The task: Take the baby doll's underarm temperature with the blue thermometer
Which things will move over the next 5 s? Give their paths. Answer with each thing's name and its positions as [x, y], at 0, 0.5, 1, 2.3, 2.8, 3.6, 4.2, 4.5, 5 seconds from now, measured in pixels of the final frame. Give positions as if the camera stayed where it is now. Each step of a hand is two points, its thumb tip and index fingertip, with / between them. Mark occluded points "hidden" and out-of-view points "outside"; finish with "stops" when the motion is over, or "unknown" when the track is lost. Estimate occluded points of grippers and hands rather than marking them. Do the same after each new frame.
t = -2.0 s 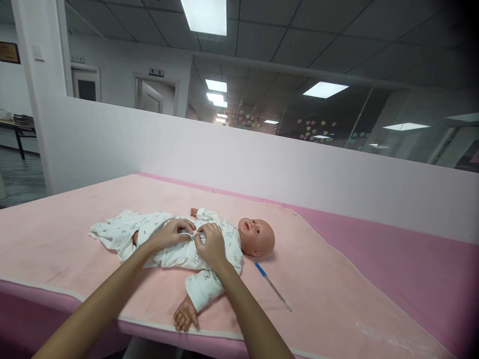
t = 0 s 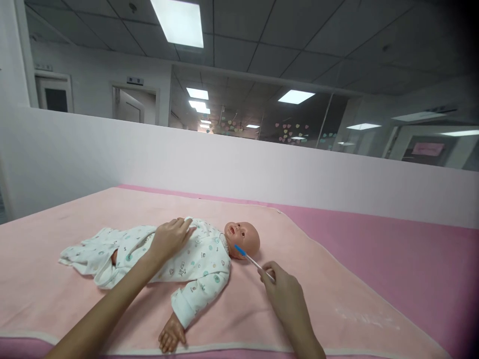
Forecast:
blue-tipped thermometer: [254, 263] [220, 235] [204, 232] [260, 284] stops
left hand: [193, 229]/[192, 224] [171, 209]/[182, 212] [178, 216]/[184, 219] [211, 240]/[218, 237] [212, 239]/[219, 225] [214, 243]/[221, 240] [212, 243]/[220, 240] [214, 242]/[220, 240] [215, 241]/[217, 244]
right hand: [260, 268]/[259, 276] [237, 225]/[235, 233] [236, 212]/[232, 227] [217, 226]/[210, 225] [219, 242]/[212, 229] [222, 244]/[219, 242] stops

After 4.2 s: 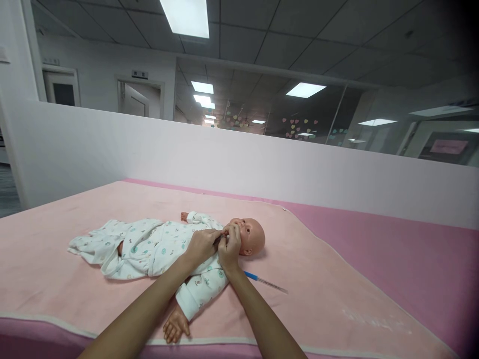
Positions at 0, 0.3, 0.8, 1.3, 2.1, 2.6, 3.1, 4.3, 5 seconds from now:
left hand: [217, 240]/[224, 236] [218, 238]/[225, 236] [220, 237]/[221, 240] [217, 238]/[218, 239] [199, 231]/[201, 238] [199, 238]/[202, 237] [199, 238]/[202, 236] [202, 236]/[203, 235] [183, 227]/[181, 242]
right hand: [227, 239]/[223, 237] [226, 239]/[223, 236] [227, 239]/[222, 236] [226, 240]/[222, 237] [211, 235]/[207, 231] [207, 236]/[206, 239] [208, 237]/[205, 239] [210, 237]/[205, 239] [212, 235]/[207, 238]

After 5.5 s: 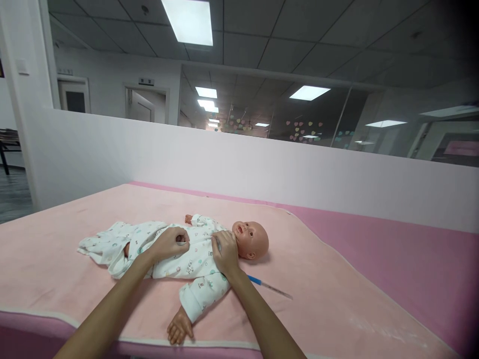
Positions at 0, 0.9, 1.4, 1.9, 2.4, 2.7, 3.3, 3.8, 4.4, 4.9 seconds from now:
blue-tipped thermometer: [269, 286] [269, 286] [269, 286] [263, 285] [242, 242] [217, 229] hidden hidden hidden hidden
left hand: [186, 244]/[186, 246] [193, 243]/[190, 244] [184, 222]/[183, 238] [220, 247]/[222, 239] [205, 218]/[209, 224] [204, 219]/[209, 223] [205, 224]/[211, 216] [203, 221]/[205, 216] [205, 231]/[205, 222] [211, 242]/[208, 218]
right hand: [215, 238]/[210, 240] [217, 239]/[213, 242] [219, 239]/[213, 238] [265, 277]/[258, 267] [250, 247]/[246, 251] [222, 232]/[220, 240] unknown

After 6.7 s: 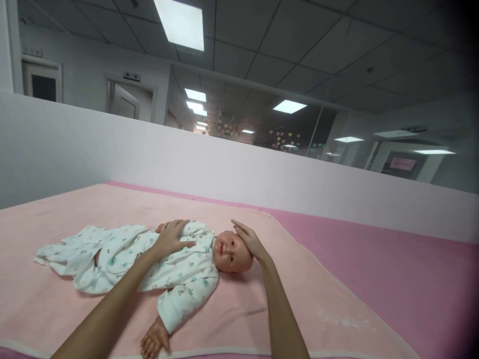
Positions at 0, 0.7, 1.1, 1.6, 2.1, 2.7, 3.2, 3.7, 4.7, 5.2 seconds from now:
blue-tipped thermometer: hidden hidden hidden hidden hidden hidden hidden [212, 233] [215, 232] [258, 289]
left hand: [193, 241]/[191, 222] [193, 241]/[191, 221] [193, 241]/[191, 221] [193, 241]/[191, 221] [193, 235]/[193, 223] [190, 227]/[190, 236] [192, 230]/[192, 238] [193, 238]/[195, 236] [185, 228]/[187, 220] [205, 250]/[215, 235]
right hand: [236, 228]/[230, 225] [237, 228]/[229, 229] [239, 226]/[230, 226] [241, 224]/[234, 218] [242, 222]/[233, 228] [218, 234]/[218, 238] [208, 235]/[206, 238] [237, 232]/[230, 232] [241, 240]/[238, 234] [274, 300]/[274, 301]

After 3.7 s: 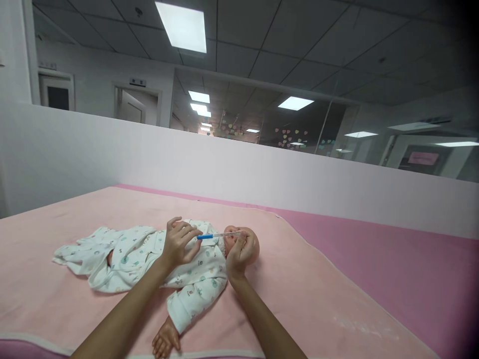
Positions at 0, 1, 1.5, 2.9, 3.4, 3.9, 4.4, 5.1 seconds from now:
blue-tipped thermometer: [219, 234] [223, 234] [268, 292] [263, 289] stops
left hand: [200, 239]/[202, 238] [192, 230]/[194, 221] [213, 251]/[222, 236] [210, 245]/[215, 239] [209, 243]/[215, 239] [208, 243]/[215, 238] [208, 242]/[216, 234] [206, 242]/[212, 230]
right hand: [244, 233]/[237, 233] [249, 241]/[246, 235] [285, 304]/[285, 305] [217, 243]/[214, 238] [216, 243]/[213, 239] [216, 243]/[213, 239] [217, 243]/[213, 238] [215, 244]/[208, 240]

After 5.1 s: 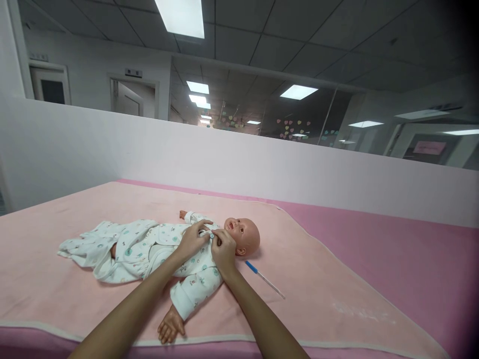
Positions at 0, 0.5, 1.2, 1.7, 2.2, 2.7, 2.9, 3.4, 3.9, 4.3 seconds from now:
left hand: [208, 234]/[214, 223] [205, 225]/[208, 228] [196, 243]/[204, 233] [192, 239]/[202, 234] [195, 235]/[200, 237] [197, 236]/[201, 235] [197, 237]/[201, 237] [189, 248]/[196, 234] [177, 229]/[184, 238] [175, 247]/[183, 237]
right hand: [217, 236]/[209, 232] [217, 234]/[213, 233] [205, 236]/[203, 235] [205, 236]/[204, 236] [205, 235]/[204, 235] [206, 234]/[204, 235] [206, 234]/[204, 235] [209, 234]/[203, 234] [185, 239]/[184, 234] [184, 238]/[184, 238]

